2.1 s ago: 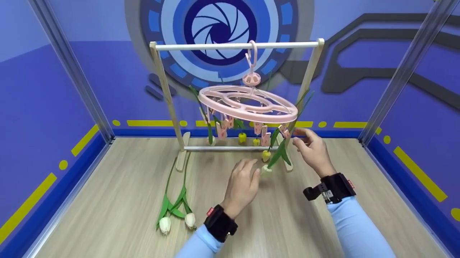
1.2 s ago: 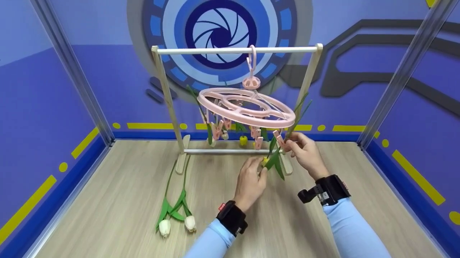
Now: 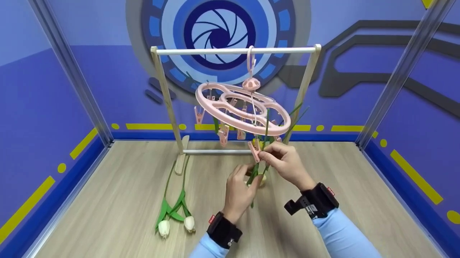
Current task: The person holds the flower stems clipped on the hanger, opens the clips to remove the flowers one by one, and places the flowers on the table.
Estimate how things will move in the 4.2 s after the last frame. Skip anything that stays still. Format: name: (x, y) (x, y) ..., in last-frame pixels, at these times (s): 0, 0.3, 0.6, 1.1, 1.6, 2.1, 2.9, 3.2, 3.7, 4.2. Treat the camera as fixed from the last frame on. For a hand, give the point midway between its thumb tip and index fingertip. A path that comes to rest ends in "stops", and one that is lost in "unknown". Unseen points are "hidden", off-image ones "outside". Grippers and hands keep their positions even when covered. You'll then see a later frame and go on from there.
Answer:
white tulip: (259, 162) (255, 162) (251, 164) (244, 164) (241, 163) (238, 162) (234, 162) stops
left hand: (262, 174) (258, 175) (253, 176) (248, 175) (245, 174) (240, 172) (235, 170) stops
right hand: (263, 158) (259, 159) (259, 156) (256, 149) (250, 147) (249, 149) (252, 154) stops

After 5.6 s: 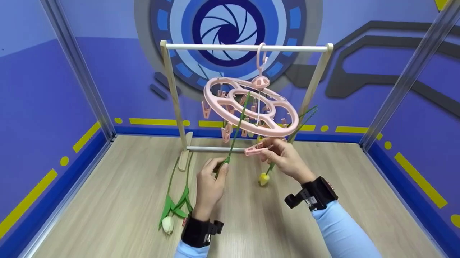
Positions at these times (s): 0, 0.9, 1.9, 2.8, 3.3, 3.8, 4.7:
white tulip: (229, 158) (211, 153) (200, 166) (209, 182) (210, 188) (209, 189) (209, 200)
left hand: (231, 164) (212, 163) (201, 173) (208, 188) (207, 193) stops
right hand: (263, 152) (267, 151) (271, 176) (267, 187) stops

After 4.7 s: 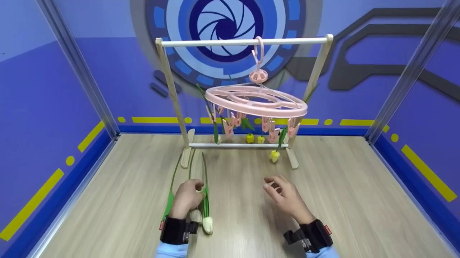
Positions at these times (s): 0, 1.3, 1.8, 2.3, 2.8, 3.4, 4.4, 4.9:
pale pink tulip: (215, 123) (215, 123) (215, 123) (215, 125) (217, 127) (221, 137) (230, 136) (233, 143)
left hand: (207, 190) (227, 162) (214, 130) (214, 119) (217, 121) (223, 130) (230, 141) (236, 148)
right hand: (266, 186) (281, 163) (269, 152) (258, 146) (254, 142) (255, 142) (253, 145) (249, 145)

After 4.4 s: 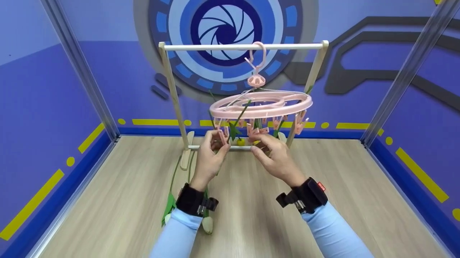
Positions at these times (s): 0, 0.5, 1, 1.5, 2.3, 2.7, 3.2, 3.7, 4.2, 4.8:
pale pink tulip: (231, 136) (233, 143) (234, 153) (241, 156) (237, 156) (234, 157) stops
left hand: (230, 142) (236, 149) (242, 157) (246, 161) (242, 162) (240, 162) (239, 168) stops
right hand: (252, 146) (248, 146) (244, 142) (245, 135) (246, 138) (246, 140) (246, 142) (246, 144) (249, 147) (250, 147)

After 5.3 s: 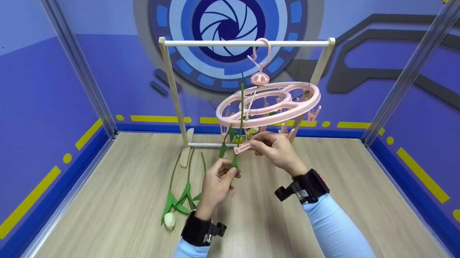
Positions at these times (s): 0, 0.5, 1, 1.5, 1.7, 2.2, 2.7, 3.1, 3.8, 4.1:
pink round clip hanger: (268, 104) (268, 104) (268, 104) (268, 104) (268, 103) (268, 104) (267, 101) (265, 100) (257, 101) (257, 101)
pale pink tulip: (236, 158) (234, 158) (231, 158) (231, 158) (231, 158) (230, 158) (229, 158) (227, 157) (220, 154) (215, 155)
left hand: (239, 169) (237, 169) (235, 169) (235, 169) (235, 169) (234, 168) (233, 168) (232, 168) (225, 166) (221, 165)
right hand: (254, 146) (254, 146) (255, 145) (255, 145) (254, 145) (253, 146) (253, 144) (252, 143) (256, 150) (260, 155)

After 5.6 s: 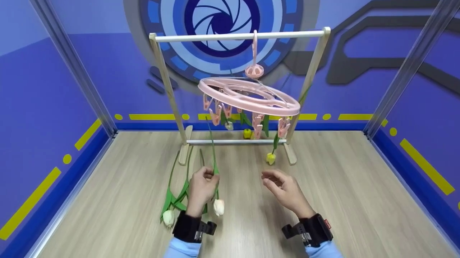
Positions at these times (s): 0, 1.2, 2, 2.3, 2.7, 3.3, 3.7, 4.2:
pale pink tulip: (215, 168) (220, 186) (221, 189) (225, 189) stops
left hand: (220, 176) (223, 195) (221, 196) (223, 196) (227, 197) (235, 189) (240, 187) (253, 172)
right hand: (265, 179) (254, 189) (254, 188) (255, 188) (255, 188) (267, 180) (283, 169) (292, 149)

